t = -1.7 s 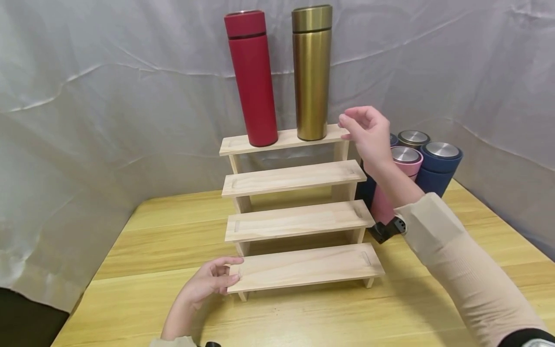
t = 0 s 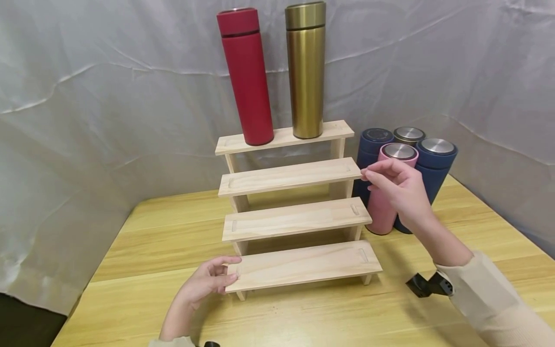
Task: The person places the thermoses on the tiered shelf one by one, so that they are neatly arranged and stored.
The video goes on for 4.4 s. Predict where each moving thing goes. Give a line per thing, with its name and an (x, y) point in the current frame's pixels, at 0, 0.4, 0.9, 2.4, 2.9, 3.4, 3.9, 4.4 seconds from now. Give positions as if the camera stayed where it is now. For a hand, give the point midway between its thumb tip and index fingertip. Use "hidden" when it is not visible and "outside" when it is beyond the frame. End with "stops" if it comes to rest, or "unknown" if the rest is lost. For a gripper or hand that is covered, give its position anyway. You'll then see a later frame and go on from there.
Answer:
blue thermos with silver top: (431, 180) (431, 180) (431, 180) (431, 180) (431, 180) (423, 186) (421, 186) (426, 188)
right hand: (369, 173) (379, 181) (394, 190) (448, 192) (442, 182) (431, 177) (427, 178) (433, 184)

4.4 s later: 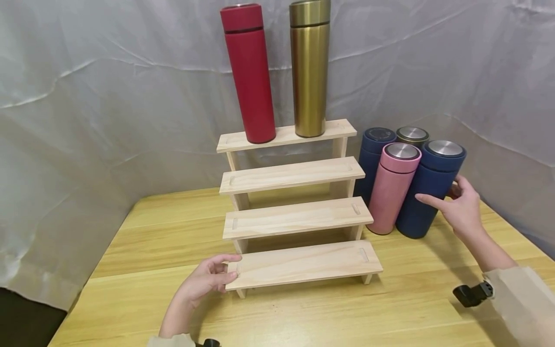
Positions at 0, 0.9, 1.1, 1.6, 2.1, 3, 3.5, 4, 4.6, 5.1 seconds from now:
blue thermos with silver top: (430, 189) (446, 198) (449, 199) (452, 199) (450, 199) (444, 193) hidden hidden (387, 172) (367, 165)
right hand: (435, 185) (445, 191) (447, 192) (455, 195) (457, 196) (448, 185) (435, 177) (417, 171) (390, 162) (373, 155)

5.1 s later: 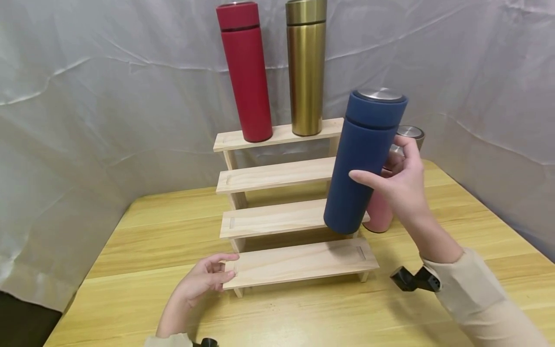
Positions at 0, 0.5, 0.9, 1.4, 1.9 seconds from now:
blue thermos with silver top: (362, 161) (346, 154) (328, 145) (305, 131) hidden
right hand: (369, 154) (354, 147) (334, 137) (311, 125) unknown

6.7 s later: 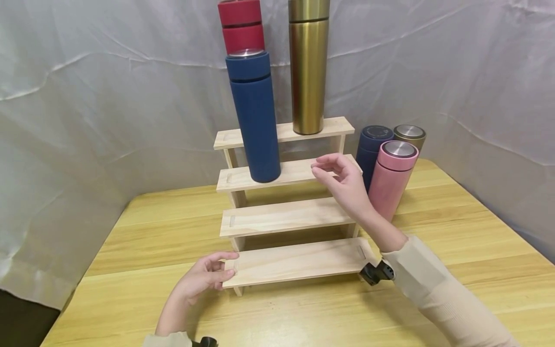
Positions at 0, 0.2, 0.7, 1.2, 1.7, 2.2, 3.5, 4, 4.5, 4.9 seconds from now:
right hand: (318, 167) (321, 170) (332, 179) (348, 186) (365, 189) (380, 192) (408, 182) (403, 185) (395, 183) (394, 181)

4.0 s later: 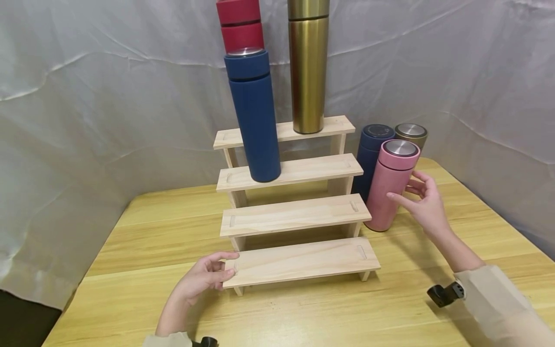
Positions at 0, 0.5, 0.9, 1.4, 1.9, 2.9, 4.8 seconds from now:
pink thermos: (389, 186) (390, 186) (391, 187) (390, 187) (397, 182) (410, 162) (380, 120)
right hand: (405, 184) (397, 182) (395, 181) (396, 183) (403, 181) (410, 158) (379, 116)

